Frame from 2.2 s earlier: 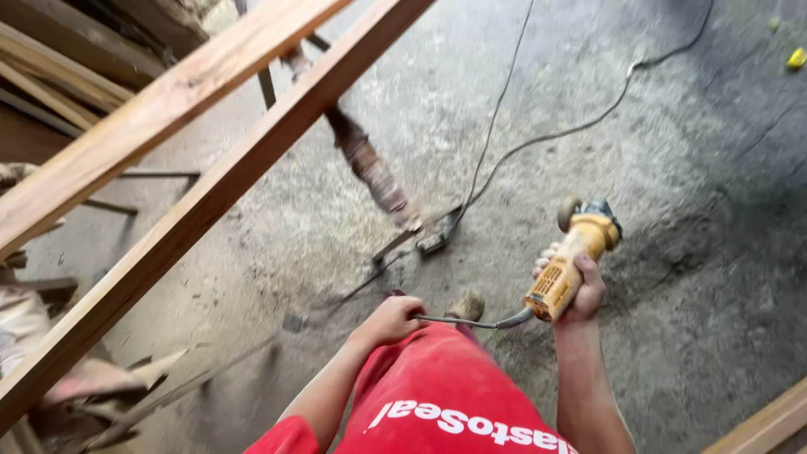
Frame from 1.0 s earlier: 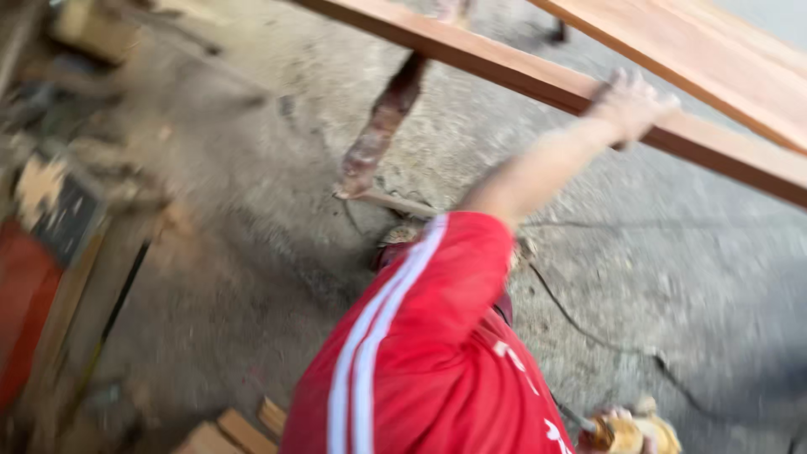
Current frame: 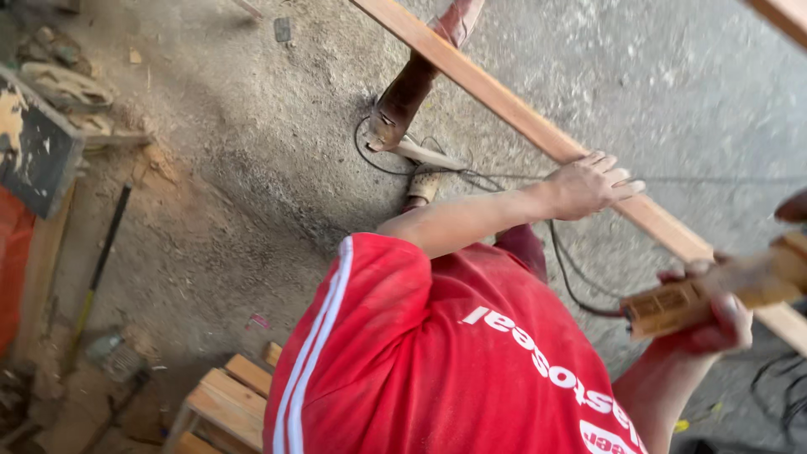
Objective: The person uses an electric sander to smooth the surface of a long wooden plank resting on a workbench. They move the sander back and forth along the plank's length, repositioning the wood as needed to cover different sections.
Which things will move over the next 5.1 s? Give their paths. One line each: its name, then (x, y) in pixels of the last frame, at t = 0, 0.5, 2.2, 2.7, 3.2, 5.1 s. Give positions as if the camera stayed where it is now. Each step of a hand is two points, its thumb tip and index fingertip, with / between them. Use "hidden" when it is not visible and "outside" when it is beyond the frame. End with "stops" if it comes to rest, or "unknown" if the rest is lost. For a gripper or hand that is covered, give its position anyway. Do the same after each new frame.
yellow corded electric sander: (719, 290) (516, 149) (428, 106) (472, 148) (521, 195) (428, 103)
long narrow wooden plank: (542, 132) (499, 95) hidden hidden (507, 97) hidden
left hand: (608, 205)/(637, 184) (460, 233)/(486, 222) unknown
right hand: (718, 308)/(715, 266) (492, 167)/(502, 145) (403, 122)/(418, 115) (449, 159)/(462, 153) (495, 202)/(502, 197) (400, 121)/(417, 113)

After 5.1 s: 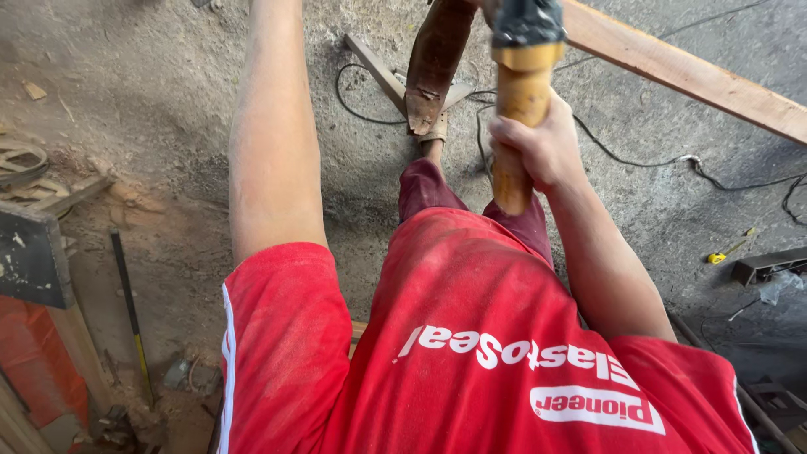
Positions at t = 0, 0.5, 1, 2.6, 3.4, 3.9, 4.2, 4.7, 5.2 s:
yellow corded electric sander: (523, 91) (457, 72) (570, 111) (653, 153) (673, 165) (689, 170) (562, 118) (741, 186) (801, 209)
long narrow wooden plank: hidden hidden (703, 84) outside outside outside outside outside (624, 35)
right hand: (494, 126)/(505, 104) (438, 108)/(447, 76) (539, 140)/(550, 120) (634, 164)/(635, 151) (661, 170)/(655, 157) (669, 177)/(661, 165) (545, 139)/(550, 118) (728, 189)/(719, 178) (790, 213)/(781, 195)

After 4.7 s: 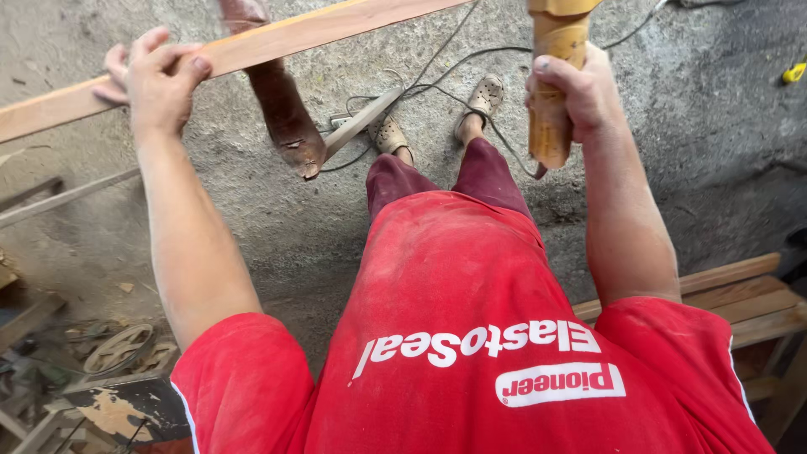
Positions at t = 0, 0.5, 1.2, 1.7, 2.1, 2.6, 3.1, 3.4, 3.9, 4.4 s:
yellow corded electric sander: (557, 50) (661, 21) outside outside outside outside outside outside outside outside
long narrow wooden plank: (252, 48) (341, 15) outside outside outside outside outside outside outside outside
left hand: (213, 61)/(200, 53) (367, 40)/outside outside outside (472, 7)/outside (469, 11)/outside (466, 14)/outside (469, 8)/outside outside outside
right hand: (541, 64)/(541, 55) (643, 35)/(636, 20) outside outside outside outside outside outside outside outside

